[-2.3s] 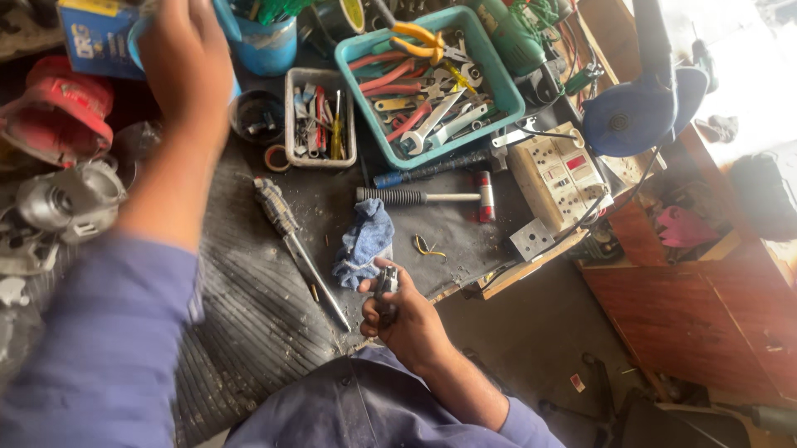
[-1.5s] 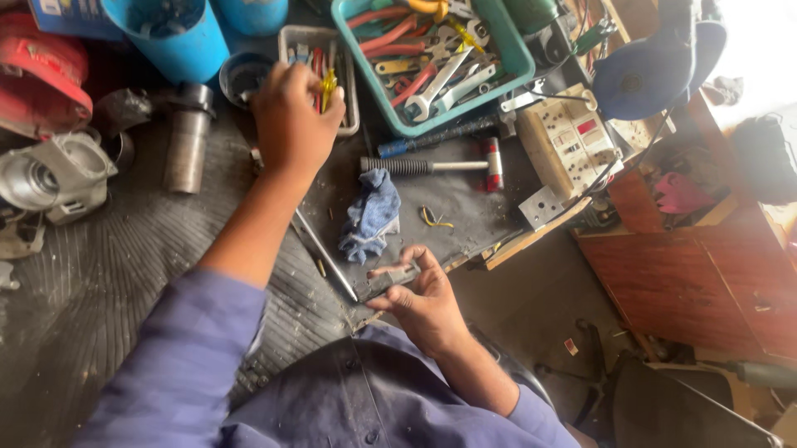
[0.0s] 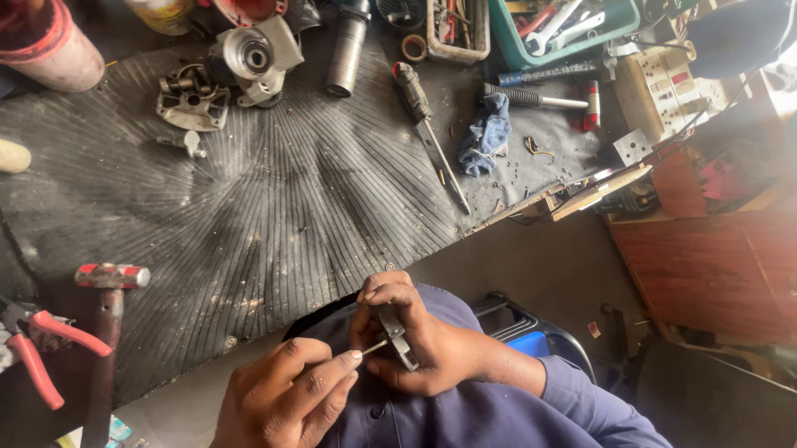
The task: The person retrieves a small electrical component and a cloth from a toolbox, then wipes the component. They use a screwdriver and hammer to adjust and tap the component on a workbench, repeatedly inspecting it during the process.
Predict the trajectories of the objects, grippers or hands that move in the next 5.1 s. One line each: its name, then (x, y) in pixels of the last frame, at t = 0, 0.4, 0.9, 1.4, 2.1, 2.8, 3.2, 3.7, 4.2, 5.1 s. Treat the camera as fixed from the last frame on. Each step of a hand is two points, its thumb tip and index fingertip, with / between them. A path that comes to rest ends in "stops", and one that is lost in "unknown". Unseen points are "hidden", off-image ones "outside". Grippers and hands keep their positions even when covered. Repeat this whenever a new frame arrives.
small black electrical switch: (396, 336) (421, 304) (451, 266) (457, 261) (460, 262) (452, 270) (443, 276) (439, 284) (448, 273) (459, 269)
small yellow-handled screwdriver: (371, 350) (412, 319) (446, 295) (458, 287) (461, 282) (446, 293) (442, 298) (448, 294) (453, 290) (466, 293)
left hand: (355, 377)/(352, 355) (390, 344)/(401, 321) (435, 324)/(441, 297) (444, 316)/(455, 287) (443, 318)/(458, 283) (428, 334)/(432, 304) (437, 323)/(433, 301) (437, 325)/(435, 308) (444, 323)/(448, 288) (456, 327)/(460, 293)
right hand: (376, 362)/(366, 305) (425, 342)/(385, 277) (447, 309)/(422, 268) (452, 295)/(445, 261) (458, 287)/(446, 261) (449, 297)/(437, 268) (445, 304)/(429, 272) (445, 312)/(428, 279) (448, 301)/(435, 275) (466, 308)/(432, 265)

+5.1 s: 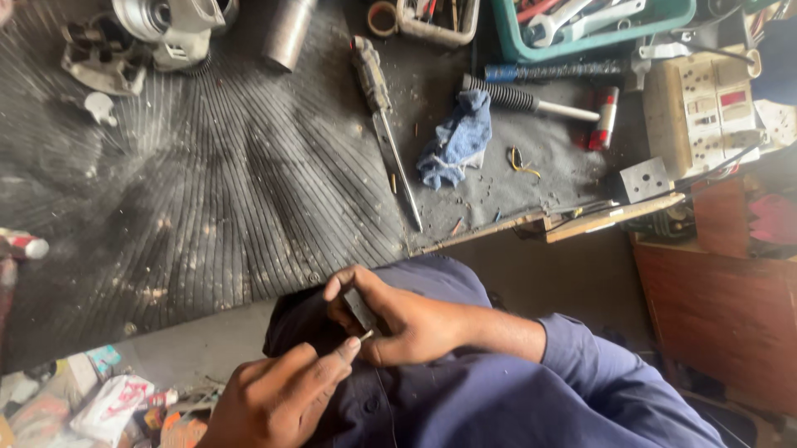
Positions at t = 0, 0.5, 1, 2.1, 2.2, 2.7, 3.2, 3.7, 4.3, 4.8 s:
small black electrical switch: (360, 309) (347, 293) (326, 332) (290, 256) (289, 258) (290, 258) (293, 253) (287, 257) stops
small yellow-handled screwdriver: (365, 337) (291, 309) (222, 350) (240, 281) (237, 279) (259, 261) (267, 252) (251, 262) (253, 265) (271, 257)
left hand: (341, 375)/(350, 340) (336, 312)/(299, 294) (292, 346)/(241, 338) (248, 283)/(246, 262) (246, 281)/(245, 262) (247, 284)/(248, 263) (244, 281)/(255, 260) (243, 272)/(246, 264) (237, 278)/(254, 263) (253, 270)/(263, 259)
right hand: (357, 356)/(326, 299) (355, 336)/(328, 256) (440, 211)/(301, 226) (290, 268)/(288, 241) (290, 270)/(288, 240) (284, 265)/(284, 242) (282, 262)/(288, 237) (281, 266)/(285, 243) stops

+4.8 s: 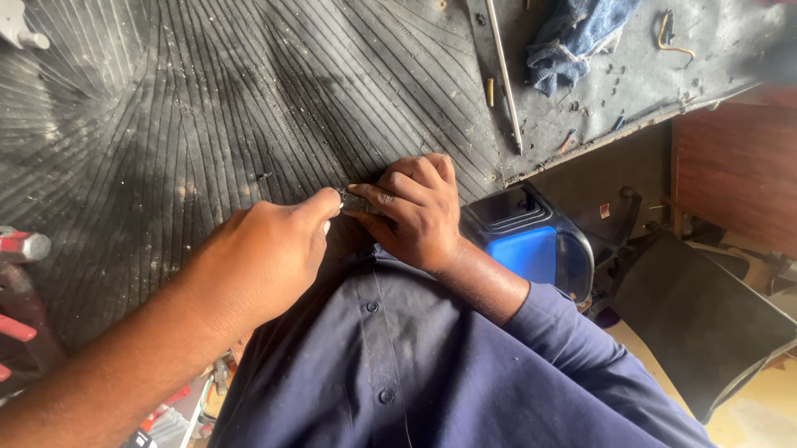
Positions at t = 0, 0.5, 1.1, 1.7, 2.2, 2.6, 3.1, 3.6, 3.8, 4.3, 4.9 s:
small black electrical switch: (360, 203) (354, 204) (355, 209) (357, 202) (364, 202) (362, 223) (370, 231) (369, 239) (370, 240) (375, 227) (375, 224)
small yellow-handled screwdriver: (340, 205) (335, 207) (339, 214) (340, 208) (315, 229) (291, 250) (298, 259) (298, 262) (298, 262) (309, 251) (314, 247)
left hand: (324, 227)/(330, 207) (296, 225)/(294, 220) (320, 228)/(315, 227) (328, 218)/(317, 223) (316, 183)/(313, 183) (344, 246)/(331, 206) (354, 260)/(337, 226) (351, 259)/(338, 226) (353, 261)/(337, 226) (357, 249)/(339, 204) (360, 243)/(351, 224)
right hand: (353, 216)/(352, 185) (352, 217)/(348, 187) (357, 216)/(352, 191) (356, 214)/(358, 183) (356, 212)/(356, 183) (369, 221)/(362, 201) (369, 228)/(384, 200) (367, 241)/(378, 208) (363, 249)/(373, 209) (380, 239)/(395, 213) (391, 228)/(388, 199)

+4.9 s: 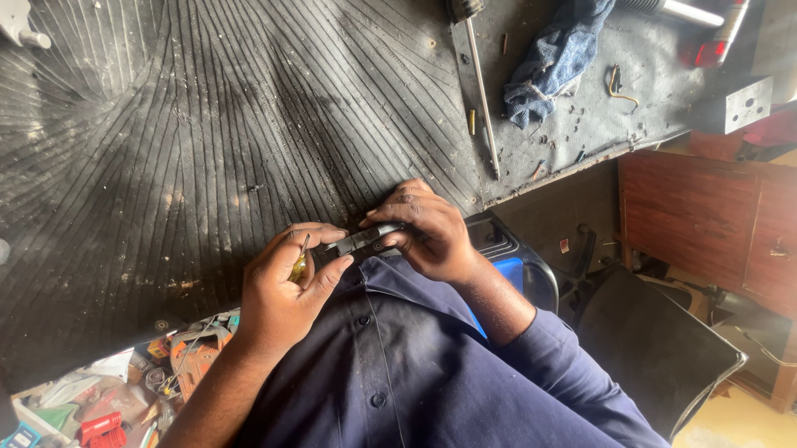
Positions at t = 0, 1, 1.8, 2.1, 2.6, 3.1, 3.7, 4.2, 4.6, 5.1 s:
small black electrical switch: (361, 240) (361, 229) (349, 200) (354, 194) (349, 201) (348, 212) (336, 223) stops
small yellow-handled screwdriver: (299, 263) (304, 252) (286, 237) (299, 188) (297, 184) (299, 184) (339, 190) (276, 287) (311, 232) (339, 188)
red-and-steel hammer with dark handle: outside outside outside outside outside outside outside outside outside (775, 234)
left hand: (345, 260)/(337, 241) (345, 239)/(338, 219) (295, 243)/(282, 223) (321, 189)/(302, 173) (323, 192)/(313, 174) (325, 195)/(317, 177) (333, 205)/(346, 176) (342, 328)/(299, 241) (340, 202)/(357, 175) (342, 201)/(343, 191)
right hand: (377, 245)/(375, 216) (384, 232)/(384, 219) (375, 201)/(369, 181) (374, 196)/(364, 178) (369, 197)/(362, 178) (358, 203)/(344, 182) (369, 218)/(383, 166) outside outside (646, 241)/(607, 237)

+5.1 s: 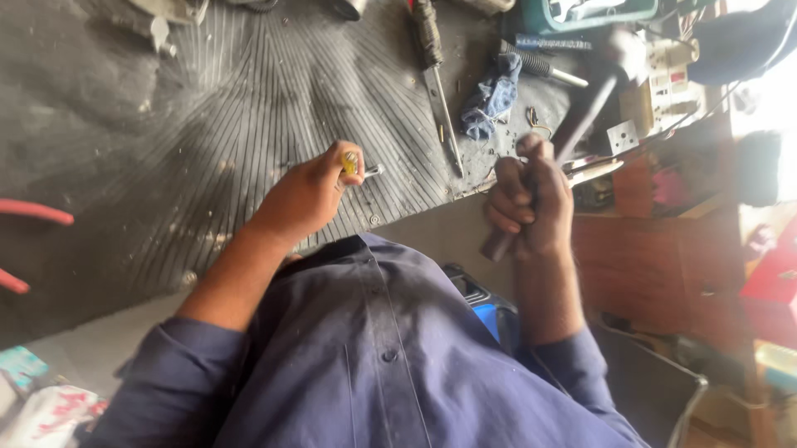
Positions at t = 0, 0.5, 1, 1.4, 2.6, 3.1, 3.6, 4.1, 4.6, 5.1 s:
small black electrical switch: (369, 172) (369, 172) (369, 172) (361, 159) (357, 159) (349, 159) (361, 160) (359, 159) (355, 168) (355, 168)
small yellow-handled screwdriver: (350, 163) (317, 150) (336, 177) (326, 175) (316, 141) (321, 135) (317, 148) (334, 144) (343, 143) (340, 142)
red-and-steel hammer with dark handle: (585, 115) (428, 171) (384, 131) (371, 129) (367, 109) (372, 117) (364, 142) (364, 138) (419, 125) (398, 136)
left hand: (350, 174)/(353, 164) (334, 157)/(328, 149) (347, 190)/(329, 168) (336, 184)/(327, 177) (331, 144)/(327, 126) (334, 144)/(331, 120) (335, 154)/(318, 139) (349, 147)/(339, 138) stops
right hand: (542, 153)/(522, 158) (453, 212)/(470, 195) (379, 183)/(402, 171) (367, 178)/(383, 157) (363, 165)/(379, 154) (356, 169)/(379, 161) (360, 186)/(381, 183) (361, 183)/(379, 181) (435, 167)/(440, 149) (419, 171)/(428, 137)

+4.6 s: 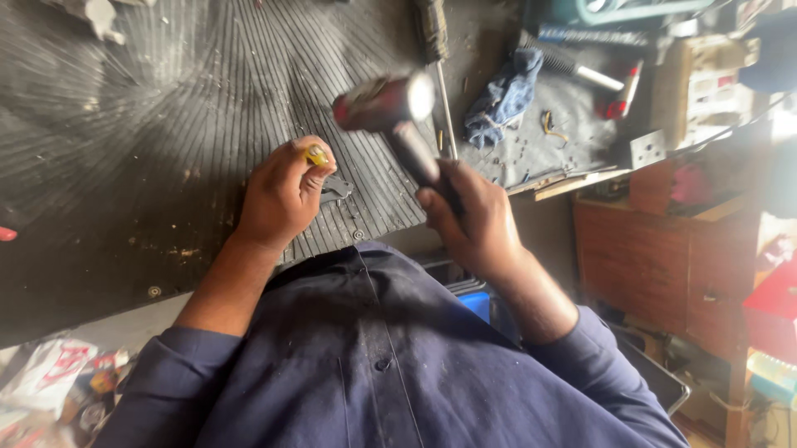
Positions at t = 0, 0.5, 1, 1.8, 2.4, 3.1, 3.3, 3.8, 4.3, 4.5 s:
small black electrical switch: (334, 188) (334, 188) (334, 188) (317, 199) (319, 208) (312, 205) (323, 213) (319, 220) (300, 229) (300, 220)
small yellow-handled screwdriver: (319, 157) (318, 153) (298, 150) (193, 186) (248, 229) (275, 236) (277, 239) (279, 253) (272, 263) (279, 253)
red-and-steel hammer with dark handle: (408, 143) (374, 174) (406, 135) (399, 119) stops
left hand: (334, 162)/(324, 153) (334, 162)/(323, 152) (325, 157)/(311, 144) (214, 186)/(203, 175) (277, 234)/(257, 224) (286, 242)/(286, 217) (291, 242)/(288, 218) (291, 253)/(288, 231) (274, 273)/(272, 249) (276, 271)/(274, 249)
right hand: (422, 197)/(431, 173) (397, 217)/(412, 176) (414, 179)/(431, 153) (329, 209)/(336, 192) (333, 213)/(337, 201) (331, 220)/(333, 203) (331, 225)/(337, 214) (328, 236)/(330, 221) (307, 269)/(302, 220) (319, 225)/(290, 208)

